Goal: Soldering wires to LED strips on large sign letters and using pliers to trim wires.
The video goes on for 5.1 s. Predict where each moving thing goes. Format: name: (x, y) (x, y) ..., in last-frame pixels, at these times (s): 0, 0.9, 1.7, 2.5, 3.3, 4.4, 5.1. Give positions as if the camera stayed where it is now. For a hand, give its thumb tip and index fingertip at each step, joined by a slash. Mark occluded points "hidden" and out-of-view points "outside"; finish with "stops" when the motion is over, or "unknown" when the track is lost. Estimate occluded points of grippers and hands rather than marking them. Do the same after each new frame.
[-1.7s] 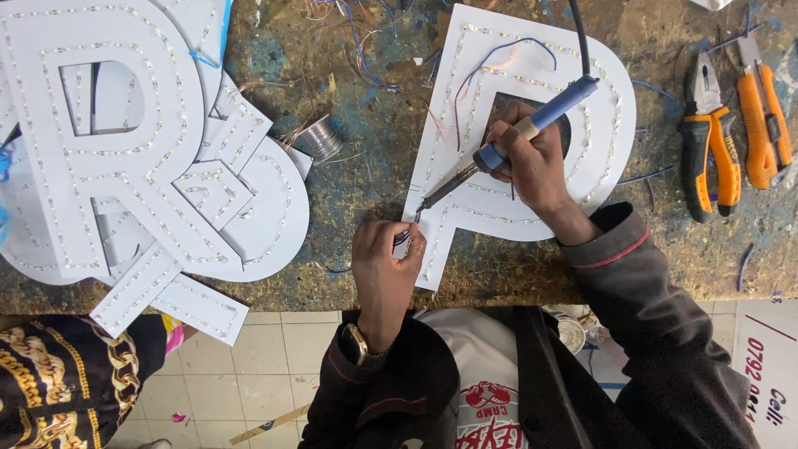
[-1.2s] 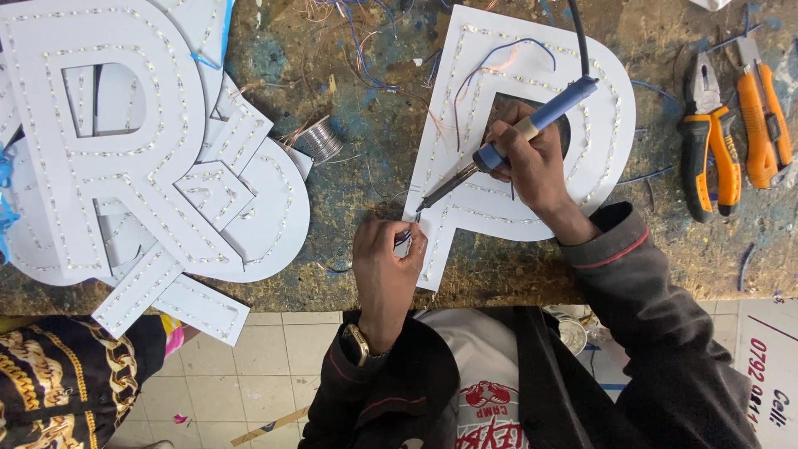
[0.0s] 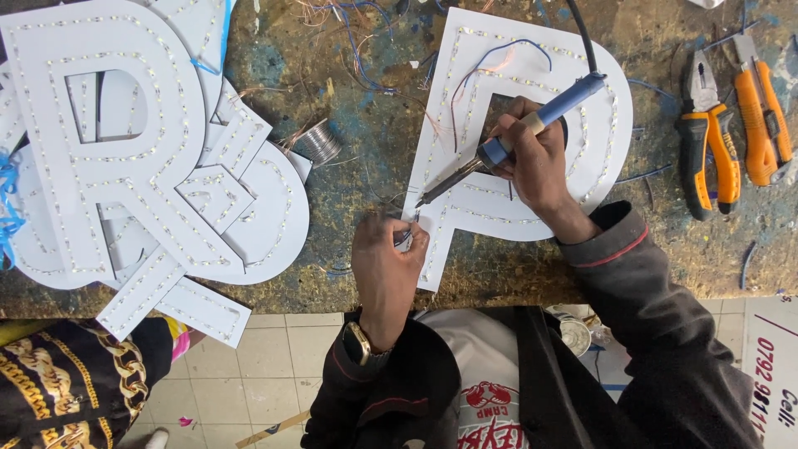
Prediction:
blue-handled soldering iron: (505, 145) (567, 117) (682, 72) (695, 71) (706, 67) (745, 60) (593, 69)
white LED letter P: (480, 190) (480, 190) (480, 190) (480, 190) (470, 187) (383, 32) outside
long curved blue and copper wire: (491, 52) (491, 52) (505, 38) hidden hidden hidden hidden
short blue wire lead: (405, 234) (406, 234) (410, 230) (410, 230) hidden (377, 178) outside
left hand: (414, 227)/(407, 230) (419, 228)/(407, 226) (469, 82)/(487, 61) (459, 114)/(450, 50) (493, 149)/(417, 113) (309, 1)/outside outside
right hand: (501, 117)/(499, 136) (586, 81)/(581, 103) (726, 35)/(705, 69) (741, 34)/(721, 60) (749, 36)/(723, 49) (787, 25)/(773, 50) (632, 32)/(610, 20)

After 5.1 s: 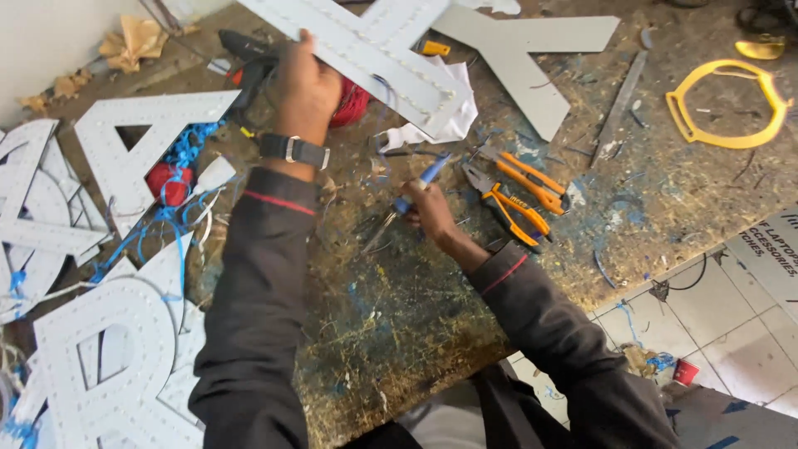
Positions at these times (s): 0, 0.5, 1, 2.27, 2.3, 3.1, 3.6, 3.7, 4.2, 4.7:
blue-handled soldering iron: (403, 205) (384, 197) hidden (401, 200) (400, 202) (388, 193) (397, 187) (413, 185) (422, 187) (450, 168)
white LED letter P: (368, 44) (539, 85) (582, 147) stops
white LED letter A: (135, 156) (135, 156) (135, 156) (228, 94) (256, 86) (564, 45) (482, 128) stops
short blue wire lead: (390, 100) (541, 134) hidden (571, 143) (571, 143) hidden hidden hidden hidden hidden
left hand: (309, 33)/(316, 34) (503, 98)/(495, 87) (513, 24)/(520, 33) (194, 181)/(168, 185) (227, 168)/(200, 175) (574, 76)/(552, 94) (560, 249)/(549, 196) (512, 279)/(504, 227) (191, 335)/(147, 328) (254, 346)/(179, 303)
right hand: (406, 181)/(397, 178) (444, 154)/(445, 166) (430, 172)/(426, 185) (398, 179)/(399, 199) (397, 180)/(398, 199) (437, 170)/(444, 158) (400, 164)/(401, 176) (406, 182)/(401, 176) (419, 162)/(424, 173) (454, 140)/(449, 156)

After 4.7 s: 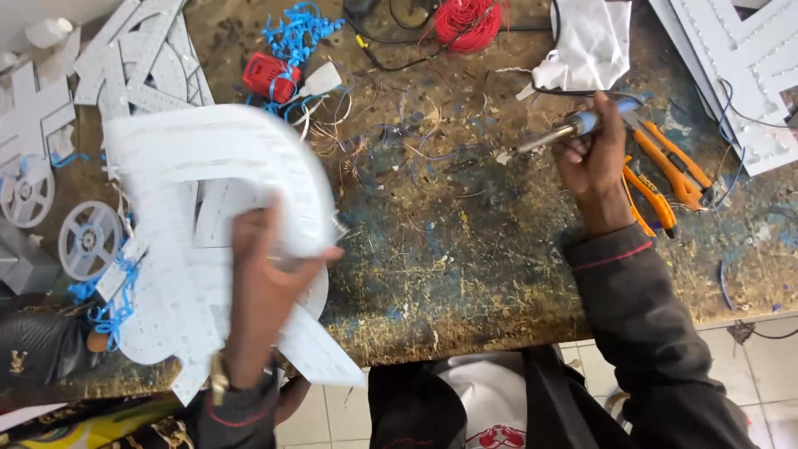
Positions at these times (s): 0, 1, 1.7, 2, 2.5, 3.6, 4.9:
blue-handled soldering iron: (581, 125) hidden (591, 124) (570, 132) (483, 157) (553, 112) (447, 197)
white LED letter R: (224, 262) (426, 256) (442, 203) stops
short thin wire piece: hidden hidden hidden (376, 268) (372, 271) (387, 279) (394, 287)
left hand: (333, 255)/(276, 194) (507, 208)/(453, 184) (417, 244)/(411, 228) (380, 275)/(371, 270) (375, 279)/(366, 278) (391, 287)/(383, 283) (393, 291)/(388, 292)

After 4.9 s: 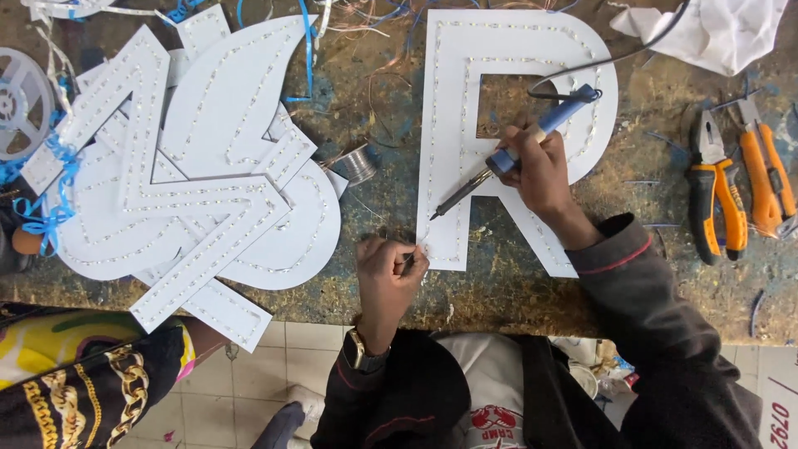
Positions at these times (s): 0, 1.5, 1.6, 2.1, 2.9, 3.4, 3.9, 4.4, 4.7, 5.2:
right hand: (508, 130)/(508, 141) (488, 141)/(495, 156) stops

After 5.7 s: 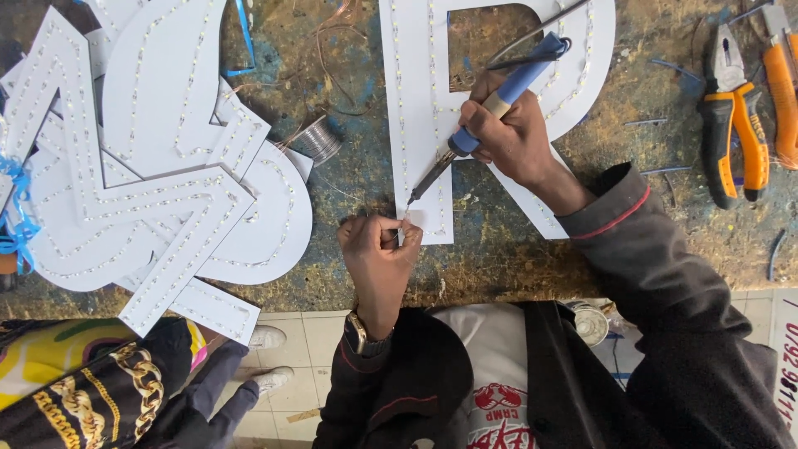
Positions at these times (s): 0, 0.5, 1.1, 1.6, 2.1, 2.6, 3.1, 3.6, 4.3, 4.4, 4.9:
blue-handled soldering iron: (479, 127) (500, 100) (502, 127) (485, 129) (486, 127) (487, 132) (485, 129) (487, 128) (490, 124) (491, 123) (485, 120)
right hand: (466, 108)/(476, 122) (522, 69)/(505, 88) (500, 97)/(497, 123) (477, 108)/(475, 130) (476, 107)/(474, 130) (476, 109)/(473, 129) (474, 108)/(474, 128) (485, 109)/(474, 121) (487, 96)/(477, 120) (486, 96)/(477, 119) (479, 101)/(473, 124)

